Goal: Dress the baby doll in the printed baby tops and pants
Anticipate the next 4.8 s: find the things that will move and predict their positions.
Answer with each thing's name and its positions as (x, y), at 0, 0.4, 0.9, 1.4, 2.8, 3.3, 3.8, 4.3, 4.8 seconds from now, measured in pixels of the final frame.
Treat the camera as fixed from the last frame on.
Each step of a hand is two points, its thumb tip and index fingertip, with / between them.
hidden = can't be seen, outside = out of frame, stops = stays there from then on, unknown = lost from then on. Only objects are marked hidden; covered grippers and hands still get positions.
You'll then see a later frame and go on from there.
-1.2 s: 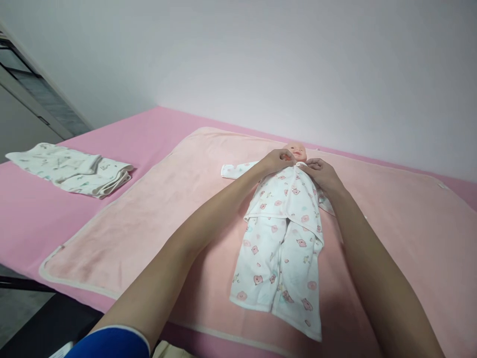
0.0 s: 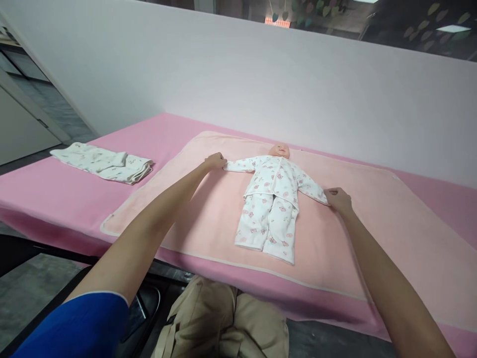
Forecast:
left hand: (225, 165)/(224, 164) (223, 163)/(221, 158) (273, 165)/(268, 169) (275, 177)/(274, 178) (278, 178)/(273, 179) (279, 165)/(269, 168) stops
right hand: (324, 192)/(326, 193) (336, 196)/(338, 196) (282, 172)/(285, 171) (278, 177)/(282, 172) (282, 176)/(285, 175) (283, 165)/(284, 165) (278, 164)/(283, 164) (278, 165)/(282, 169) (282, 163)/(285, 168)

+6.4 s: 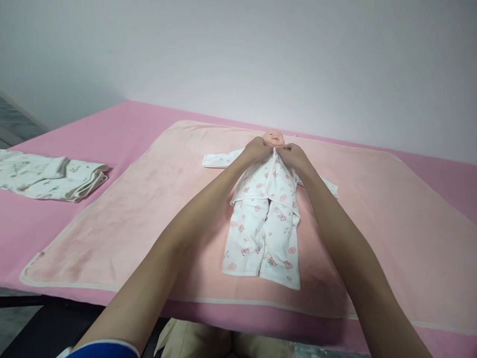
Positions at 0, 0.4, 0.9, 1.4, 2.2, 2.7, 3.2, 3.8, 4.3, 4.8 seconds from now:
pink-printed white baby top: (269, 178) (269, 183) (269, 182) (269, 182) (270, 169) (271, 165) (267, 172) (238, 163) stops
right hand: (276, 150)/(279, 153) (274, 152)/(276, 155) (275, 152)/(277, 156) (278, 151)/(278, 155) (277, 193)/(277, 176) (304, 181)/(306, 186) (307, 185)/(313, 177) (271, 191)/(287, 186) (274, 211)/(288, 192) (273, 236)/(288, 209)

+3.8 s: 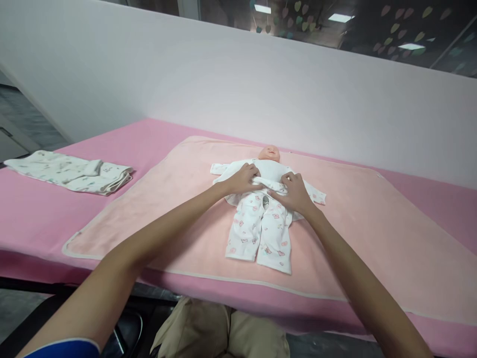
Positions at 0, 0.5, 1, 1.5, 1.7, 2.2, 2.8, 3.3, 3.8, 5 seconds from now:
pink-printed white baby pants: (261, 229) (261, 232) (261, 237) (262, 244) (263, 244) (260, 263) outside hidden (391, 329) outside
left hand: (265, 187)/(256, 182) (259, 208)/(252, 194) (259, 230)/(250, 205) (249, 261)/(246, 218) (246, 264)/(245, 223) (238, 249)/(239, 249) outside/(251, 277) unknown
right hand: (268, 193)/(280, 190) (270, 209)/(282, 195) (269, 229)/(282, 209) (272, 263)/(276, 221) (274, 269)/(280, 227) (276, 266)/(280, 266) outside/(327, 309) unknown

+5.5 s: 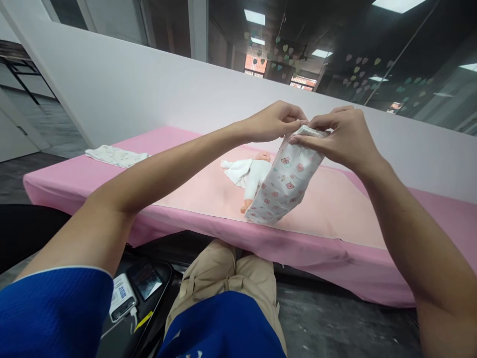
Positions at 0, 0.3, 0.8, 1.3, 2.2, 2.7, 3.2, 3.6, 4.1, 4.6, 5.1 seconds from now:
baby doll: (256, 175) (256, 175) (256, 175) (256, 175) (256, 175) (256, 175) (256, 175) (256, 175) (256, 174) (266, 171) (260, 172)
pink-printed white baby top: (238, 171) (238, 171) (238, 171) (238, 171) (238, 171) (238, 171) (238, 171) (244, 176) (242, 179) (252, 179) (246, 176)
pink-printed white baby pants: (286, 179) (285, 179) (286, 176) (277, 171) (131, 168) (107, 178) stops
left hand: (310, 127)/(306, 133) (313, 122)/(306, 131) (317, 124)/(313, 128) (309, 137)/(298, 132) (140, 145)/(133, 166) (101, 159)/(70, 166) unknown
right hand: (292, 139)/(303, 139) (294, 138)/(307, 140) (293, 140)/(324, 106) (279, 152)/(284, 146) (143, 193)/(158, 193) (142, 190)/(155, 197) (204, 178)/(210, 180) (255, 164)/(257, 162) (246, 170)/(249, 164) (266, 162)/(270, 159) (254, 165)/(256, 160)

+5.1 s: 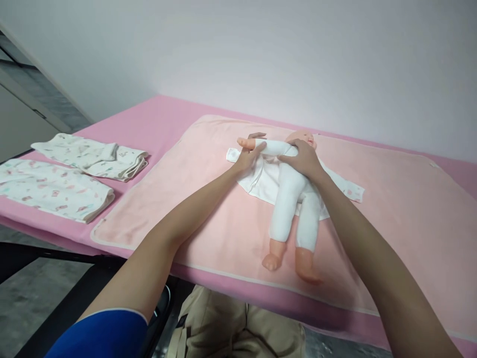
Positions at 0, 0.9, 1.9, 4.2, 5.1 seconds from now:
baby doll: (297, 181) (289, 171) (281, 178) (469, 239) (474, 224)
pink-printed white baby top: (266, 179) (319, 202) (310, 192) (284, 181) (294, 182)
left hand: (264, 145)/(266, 135) (316, 179)/(319, 174) (303, 156)/(304, 146) (411, 204)/(422, 194) (260, 157)/(257, 159)
right hand: (282, 156)/(286, 147) (321, 178)/(317, 172) (327, 179)/(330, 178) unknown

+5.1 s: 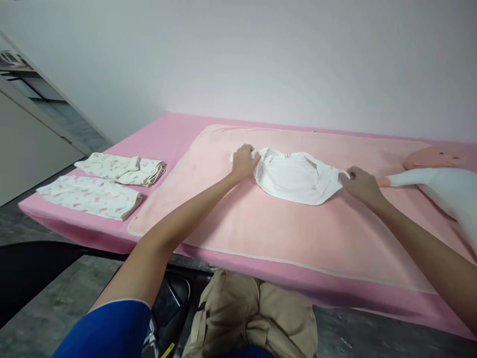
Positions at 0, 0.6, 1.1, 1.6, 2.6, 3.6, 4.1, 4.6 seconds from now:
pink-printed white baby top: (293, 177) (287, 177) (281, 226) (278, 215) (389, 226) (343, 211) (181, 204) (93, 194)
left hand: (259, 156)/(257, 158) (251, 188)/(255, 182) (250, 244)/(245, 231) (270, 185)/(259, 181) unknown
right hand: (338, 173)/(344, 178) (324, 205)/(320, 196) (331, 266)/(320, 241) (302, 194)/(307, 191) unknown

